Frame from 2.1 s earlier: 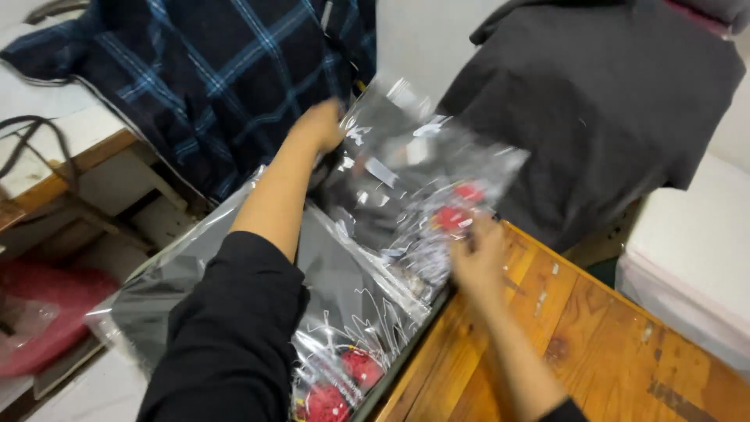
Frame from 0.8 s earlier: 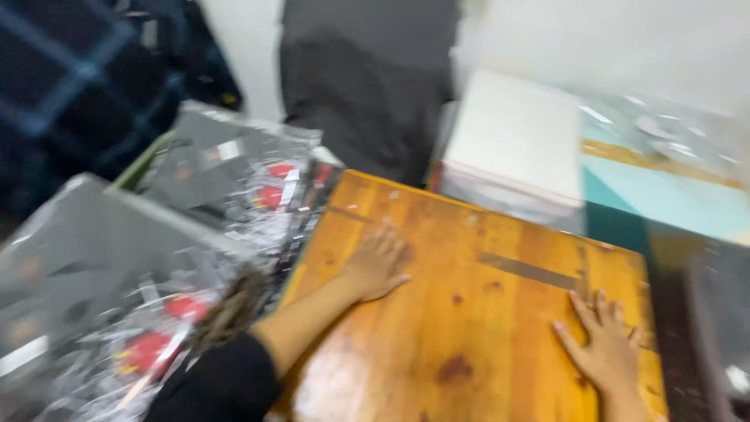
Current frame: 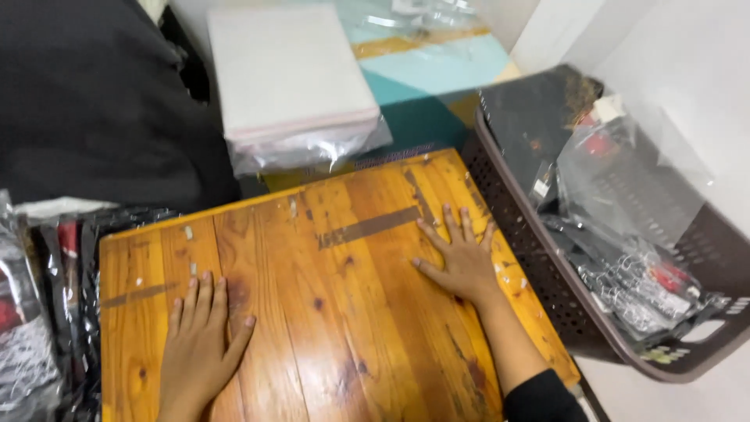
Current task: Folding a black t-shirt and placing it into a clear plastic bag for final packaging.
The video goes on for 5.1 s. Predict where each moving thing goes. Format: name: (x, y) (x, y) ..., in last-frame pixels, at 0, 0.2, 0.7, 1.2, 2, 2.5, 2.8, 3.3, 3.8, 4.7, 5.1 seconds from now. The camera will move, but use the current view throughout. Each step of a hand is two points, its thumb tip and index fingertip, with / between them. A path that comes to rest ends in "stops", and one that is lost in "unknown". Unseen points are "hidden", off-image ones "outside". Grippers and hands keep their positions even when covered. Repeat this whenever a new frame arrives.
folded black printed t-shirt: (621, 279) (621, 279) (621, 279) (626, 255) (553, 307) (436, 295) (375, 293) (326, 264) (330, 296) (343, 292) (337, 293)
clear plastic bag with white labels: (621, 279) (621, 279) (621, 279) (626, 255) (553, 307) (436, 295) (376, 296) (328, 267) (332, 300) (345, 296) (339, 297)
left hand: (250, 320)/(220, 278) (246, 320)/(218, 277) (228, 274)/(217, 246) (404, 279)/(398, 257) (468, 265)/(492, 253) (359, 329)/(377, 309) (325, 379)/(321, 344) (277, 340)/(267, 312) (271, 329)/(242, 288) (276, 331)/(264, 290) (275, 332)/(263, 290)
right hand: (413, 261)/(417, 219) (411, 256)/(415, 216) (523, 256)/(521, 240) (660, 293)/(655, 300) (482, 368)/(478, 372) (459, 362)/(466, 315) (433, 304)/(417, 267) (368, 231)/(399, 200) (388, 229)/(387, 201) (401, 229)/(401, 234) (398, 205)/(392, 215)

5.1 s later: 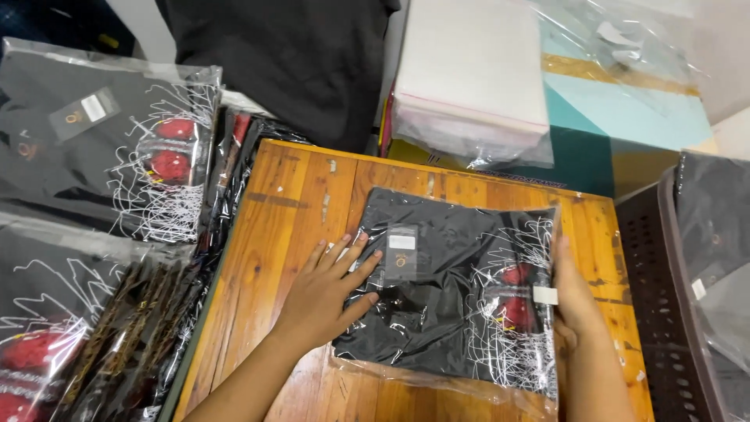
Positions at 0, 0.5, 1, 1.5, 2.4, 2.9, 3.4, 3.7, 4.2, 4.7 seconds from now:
folded black printed t-shirt: (451, 290) (462, 292) (463, 281) (416, 260) (415, 262) (408, 261) (410, 257) (411, 260) (422, 261) (519, 268)
clear plastic bag with white labels: (451, 294) (462, 295) (467, 286) (433, 263) (442, 267) (430, 269) (428, 262) (425, 262) (427, 262) (414, 274)
left hand: (377, 296)/(381, 252) (385, 303)/(373, 244) (382, 295)/(369, 242) (343, 277)/(324, 228) (372, 302)/(360, 241) (315, 256)/(302, 252) (302, 246)/(302, 249) (308, 250)/(308, 253) (322, 256)/(316, 245) (275, 252)/(268, 238)
right hand: (560, 236)/(531, 241) (573, 231)/(544, 245) (587, 271)/(604, 226) (574, 252)/(611, 223) (589, 275)/(573, 265) (500, 267)/(515, 278) (509, 269)/(514, 267) (512, 269)/(522, 252) (515, 261)/(522, 270) (609, 264)/(612, 266)

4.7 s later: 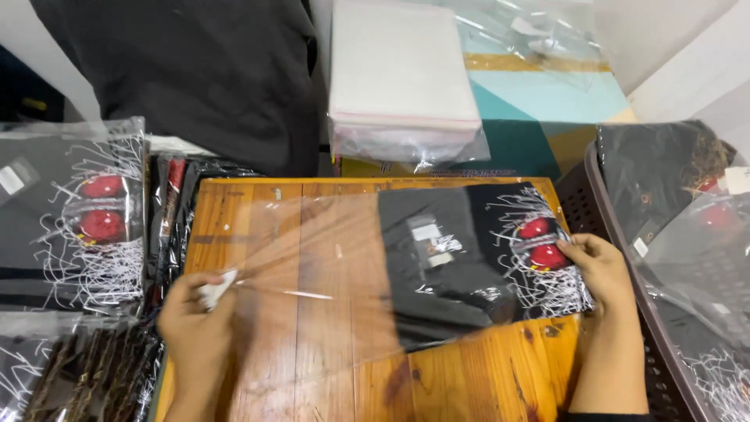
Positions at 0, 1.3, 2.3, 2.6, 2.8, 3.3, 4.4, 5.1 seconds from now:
folded black printed t-shirt: (480, 260) (497, 258) stops
clear plastic bag with white labels: (375, 287) (363, 236) (333, 282) (361, 292) (354, 297) (373, 303) (374, 322) (412, 341)
left hand: (229, 292)/(219, 279) (249, 282)/(245, 253) (252, 296)/(252, 280) (262, 309)/(278, 291) (275, 312)/(289, 307) (297, 328)/(304, 300) (287, 311)/(307, 300) (317, 370)/(327, 349)
right hand: (558, 242)/(561, 243) (457, 260)/(439, 250) (434, 317)/(411, 305) (461, 304)/(447, 282) (444, 329)/(428, 277) (467, 247)/(459, 232) (532, 272)/(501, 243) (506, 353)/(504, 324)

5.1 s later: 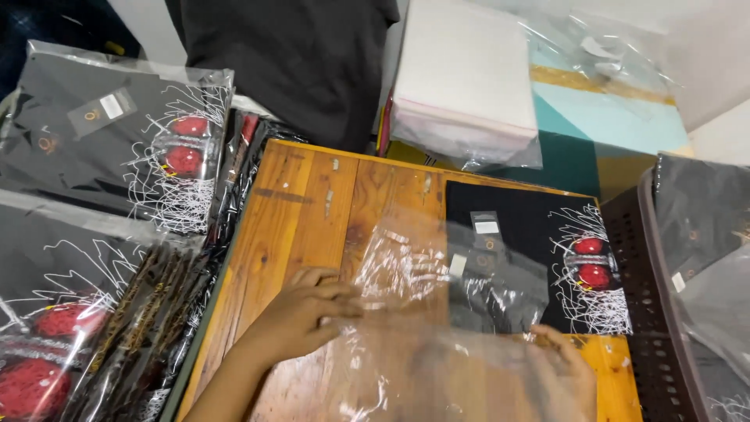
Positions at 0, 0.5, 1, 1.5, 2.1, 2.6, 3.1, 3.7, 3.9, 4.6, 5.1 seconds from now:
clear plastic bag with white labels: (439, 322) (456, 320) (453, 328) (460, 355) (477, 337) (430, 313) (453, 312) (526, 260) (534, 254) (447, 213) (392, 310)
left hand: (351, 328)/(360, 312) (347, 311)/(349, 301) (377, 320)/(374, 270) (377, 349)/(368, 277) (371, 349)/(373, 345) (326, 320)/(336, 301) (356, 288)/(344, 283) (378, 244)/(357, 217) (389, 233)/(368, 191) (328, 192)/(331, 186) (305, 370)/(301, 337)
right hand: (527, 353)/(529, 326) (547, 355)/(541, 357) (535, 362)/(556, 335) (550, 400)/(580, 383) outside (549, 345)/(526, 355) (554, 315)/(534, 307) (589, 294)/(572, 286) (581, 309)/(576, 312) (568, 231)/(574, 217) (483, 340)/(477, 317)

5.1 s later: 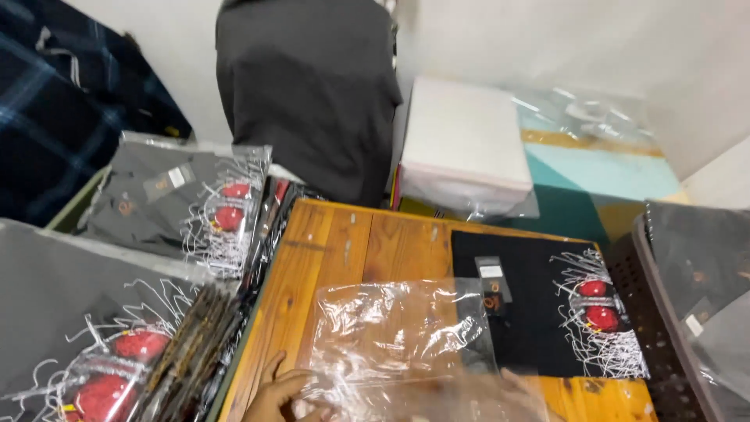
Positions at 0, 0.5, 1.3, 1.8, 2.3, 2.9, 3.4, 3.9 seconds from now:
clear plastic bag with white labels: (410, 358) (417, 357) (407, 298) (399, 301) (400, 301) (395, 299) (415, 349) outside
left hand: (328, 410)/(324, 378) (336, 383)/(352, 369) (319, 293)/(324, 287) (330, 297)/(323, 293) (331, 298)/(332, 282) (359, 308)/(350, 268) (341, 358)/(339, 346) outside
right hand: (507, 394)/(499, 369) (523, 421)/(520, 369) (506, 303)/(491, 305) (482, 285)/(478, 293) (462, 282)/(486, 273) (444, 278)/(443, 251) (463, 353)/(475, 323) outside

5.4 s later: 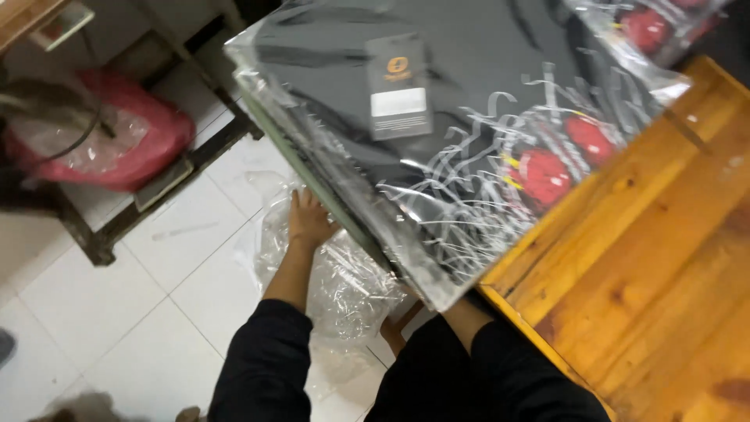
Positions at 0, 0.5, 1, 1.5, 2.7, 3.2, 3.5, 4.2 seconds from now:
left hand: (340, 226)/(330, 202) (329, 289)/(299, 275) (589, 303)/(612, 248) (545, 323)/(573, 261) outside outside outside outside
right hand: (401, 286)/(409, 281) (482, 400)/(457, 359) outside outside outside outside outside outside

